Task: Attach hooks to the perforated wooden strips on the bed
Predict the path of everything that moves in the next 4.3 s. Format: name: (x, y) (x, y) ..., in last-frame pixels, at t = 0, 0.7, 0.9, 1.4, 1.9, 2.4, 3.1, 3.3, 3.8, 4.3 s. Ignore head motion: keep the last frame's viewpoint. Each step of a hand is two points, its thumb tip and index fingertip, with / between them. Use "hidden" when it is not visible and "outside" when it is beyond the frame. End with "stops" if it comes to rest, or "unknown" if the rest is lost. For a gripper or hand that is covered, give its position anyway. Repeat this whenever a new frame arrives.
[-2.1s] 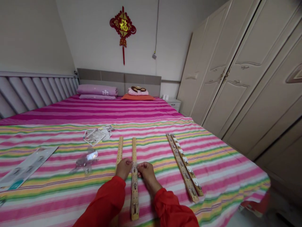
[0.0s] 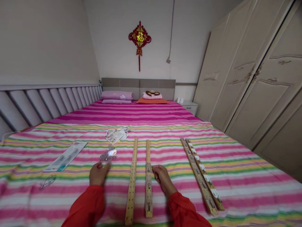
clear adhesive hook: (103, 163) (106, 160) (116, 158) (142, 160) (149, 167) (148, 163) (150, 162) (149, 159) (149, 158) (151, 156)
left hand: (108, 163)/(103, 164) (112, 162)/(108, 159) (117, 159)/(117, 155) (140, 161)/(143, 158) (148, 161)/(150, 167) (148, 160)/(147, 160) (149, 161)/(147, 159) (149, 159)/(145, 156) (150, 156)/(147, 153) (151, 155)/(149, 155)
right hand: (154, 168)/(155, 171) (154, 168)/(154, 170) (154, 168)/(154, 169) (152, 161)/(152, 162) (152, 164)/(152, 163) (152, 165)/(153, 165) (154, 162)/(154, 163) (153, 162)/(154, 163) (153, 160)/(154, 160) (154, 152)/(153, 152)

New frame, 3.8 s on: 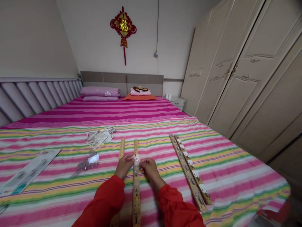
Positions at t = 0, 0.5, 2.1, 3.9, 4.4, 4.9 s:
clear adhesive hook: hidden hidden hidden (94, 158) (99, 161) (116, 157)
left hand: (137, 159)/(134, 156) (138, 158)/(136, 158) (133, 159)/(133, 161) (98, 162)/(99, 166) (97, 159)/(98, 156) (116, 158)/(117, 154)
right hand: (141, 163)/(142, 162) (141, 155)/(141, 154) (139, 159)/(139, 158) (141, 156)/(140, 156) (142, 156)/(140, 157) (133, 160)/(135, 157)

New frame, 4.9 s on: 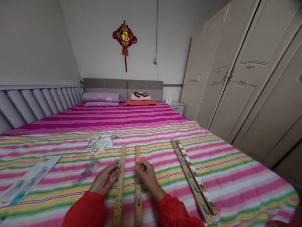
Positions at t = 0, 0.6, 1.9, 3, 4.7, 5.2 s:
clear adhesive hook: (118, 164) (133, 164) (139, 161) (138, 155) (138, 161) (138, 161)
left hand: (117, 165)/(118, 161) (135, 163)/(134, 164) (139, 161)/(139, 160) (137, 154)/(136, 154) (136, 158)/(135, 153) (142, 166)/(130, 165)
right hand: (135, 167)/(137, 164) (138, 163)/(139, 164) (140, 158)/(139, 156) (140, 156)/(141, 157) (142, 156)/(143, 152) (142, 165)/(142, 163)

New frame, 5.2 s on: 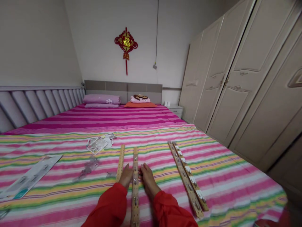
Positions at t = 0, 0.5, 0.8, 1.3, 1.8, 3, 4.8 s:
perforated wooden strip: (135, 187) (138, 195) (138, 192) stops
clear adhesive hook: (111, 175) (108, 174) (106, 174) (104, 169) (133, 164) (136, 157) (136, 158)
right hand: (140, 164)/(140, 163) (145, 176)/(146, 174) (166, 166)/(166, 165) (141, 174)/(142, 177) (132, 166)/(135, 169) (139, 156)/(139, 156) (150, 168)/(149, 168)

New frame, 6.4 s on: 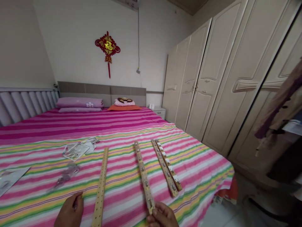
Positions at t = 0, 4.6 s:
left hand: (81, 196)/(82, 194) (90, 202)/(90, 200)

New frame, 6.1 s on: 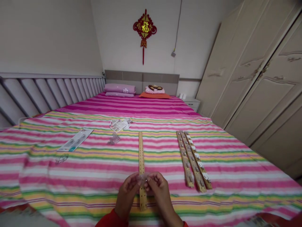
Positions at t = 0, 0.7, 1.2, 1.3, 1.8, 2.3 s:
clear adhesive hook: (143, 180) (143, 186) (143, 188) (143, 189) (143, 192) (143, 193)
left hand: (141, 181)/(139, 174) (143, 184)/(142, 181) (141, 186)/(139, 187) (141, 186)/(139, 188) (141, 189)/(139, 191) (140, 187)/(139, 191)
right hand: (148, 177)/(149, 179) (148, 180)/(149, 180) (146, 183)/(147, 183) (145, 183)/(147, 183) stops

